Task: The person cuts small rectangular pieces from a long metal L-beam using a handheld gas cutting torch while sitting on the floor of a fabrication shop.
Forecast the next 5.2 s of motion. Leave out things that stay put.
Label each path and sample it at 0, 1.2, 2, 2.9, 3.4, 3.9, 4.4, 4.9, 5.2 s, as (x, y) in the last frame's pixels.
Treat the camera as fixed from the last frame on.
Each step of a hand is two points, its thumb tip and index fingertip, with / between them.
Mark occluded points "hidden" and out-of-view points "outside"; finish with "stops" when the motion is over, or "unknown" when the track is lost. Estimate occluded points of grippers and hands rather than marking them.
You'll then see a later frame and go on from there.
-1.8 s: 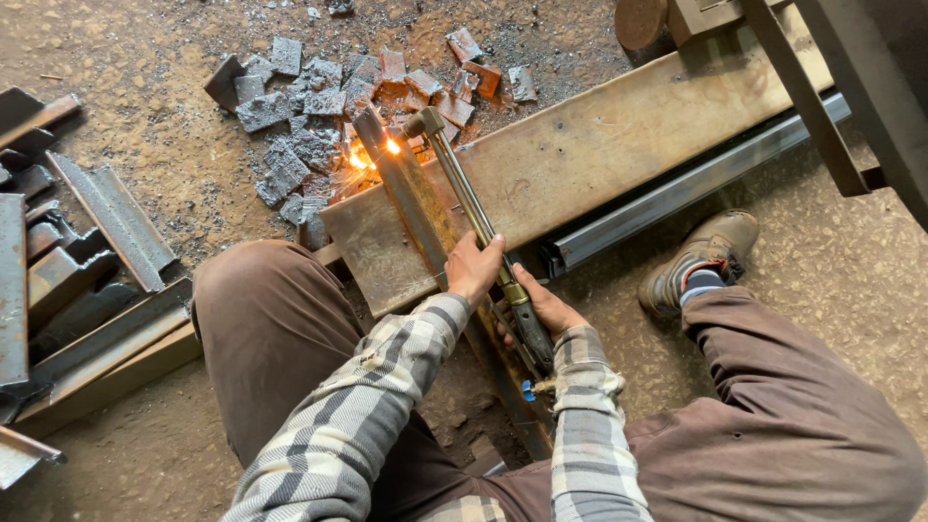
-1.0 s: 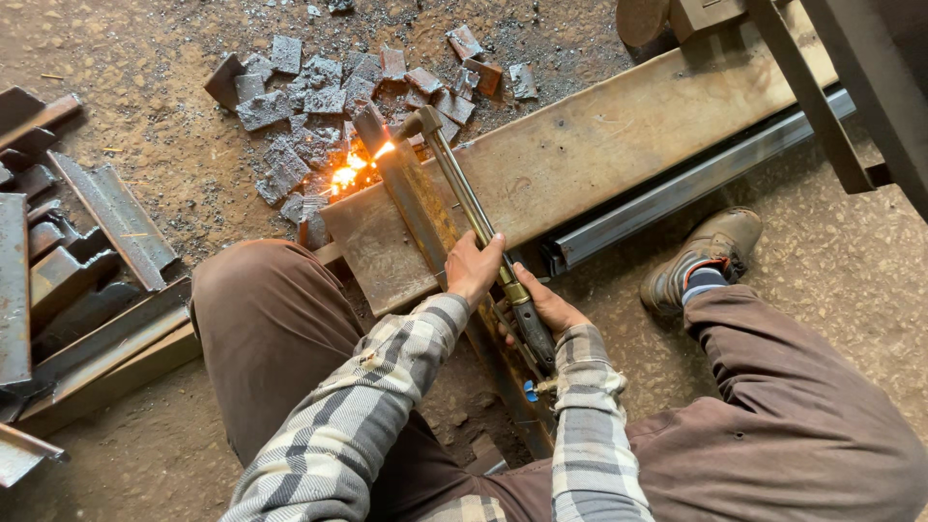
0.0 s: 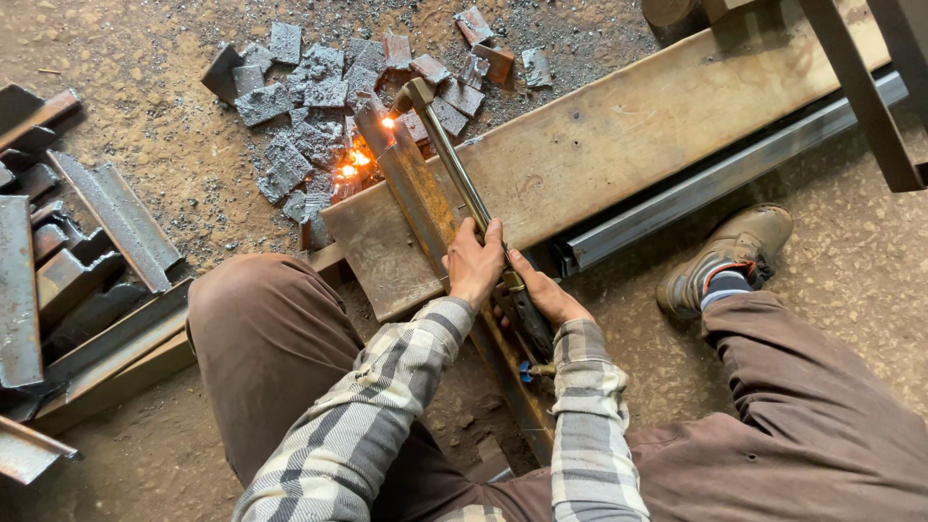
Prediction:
gas cutting torch: (489, 232) (489, 231) (489, 231) (449, 259) (438, 272) (440, 273) (436, 273) stops
left hand: (496, 221)/(486, 233) (498, 220)/(487, 231) (497, 219)/(485, 226) (446, 255)/(462, 253) (429, 266)/(447, 260) (427, 263)/(445, 265) (424, 267)/(444, 272) stops
right hand: (515, 252)/(494, 285) (516, 251)/(498, 283) (516, 251)/(499, 292) (491, 298)/(494, 316) (467, 330)/(489, 316) (464, 330)/(484, 319) stops

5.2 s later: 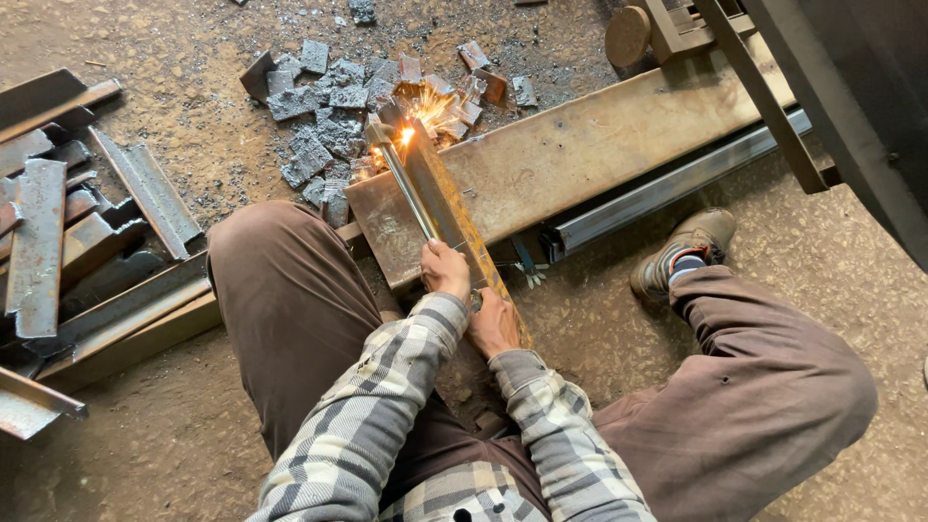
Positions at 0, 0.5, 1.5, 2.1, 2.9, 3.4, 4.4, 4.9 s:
gas cutting torch: (438, 249) (437, 249) (435, 250) (433, 251) (431, 253) (431, 255) (576, 230) (585, 225)
long rusty L-beam: (476, 261) (476, 261) (476, 261) (476, 261) (476, 261) (476, 261) (474, 291) (466, 256)
left hand: (431, 239)/(447, 249) (431, 239)/(447, 249) (427, 240)/(443, 250) (426, 241)/(441, 251) (426, 244)/(436, 252) (425, 246)/(435, 253) (529, 356)/(486, 362) (533, 342)/(476, 344)
right hand: (460, 302)/(478, 295) (460, 301)/(479, 296) (461, 304)/(475, 296) (463, 308)/(474, 297) (461, 310)/(471, 299) (461, 311)/(471, 302) (558, 257)/(553, 269) (568, 246)/(559, 261)

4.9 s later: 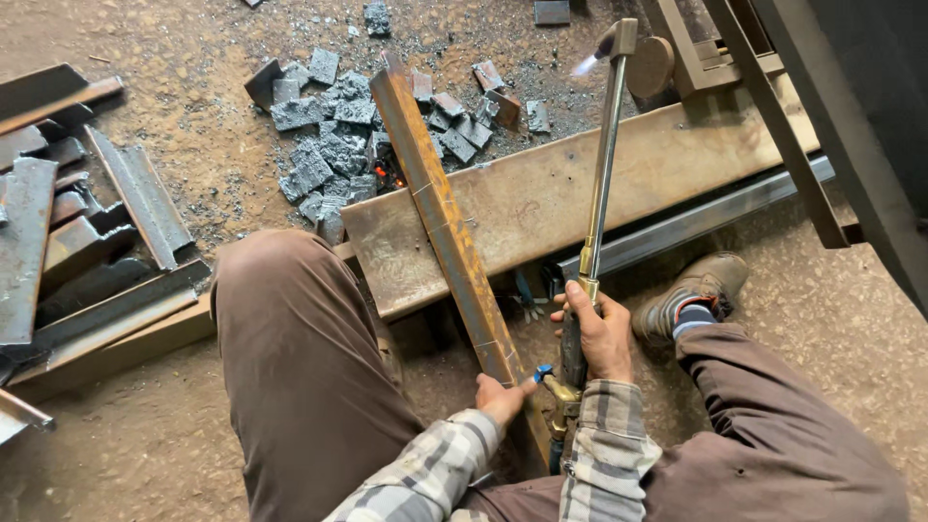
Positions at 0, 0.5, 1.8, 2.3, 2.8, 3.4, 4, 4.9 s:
gas cutting torch: (592, 261) (569, 255) (496, 238) stops
long rusty L-beam: (464, 276) (437, 249) (430, 232) stops
left hand: (529, 371)/(470, 369) (488, 313)/(450, 318) (503, 220)/(497, 228) (508, 228)/(493, 232) (503, 228)/(489, 235) (503, 229)/(489, 234) (502, 229)/(488, 232) (501, 231)/(481, 229)
right hand: (573, 283)/(562, 295) (554, 290)/(544, 305) (512, 267)/(498, 300) (527, 264)/(498, 302) stops

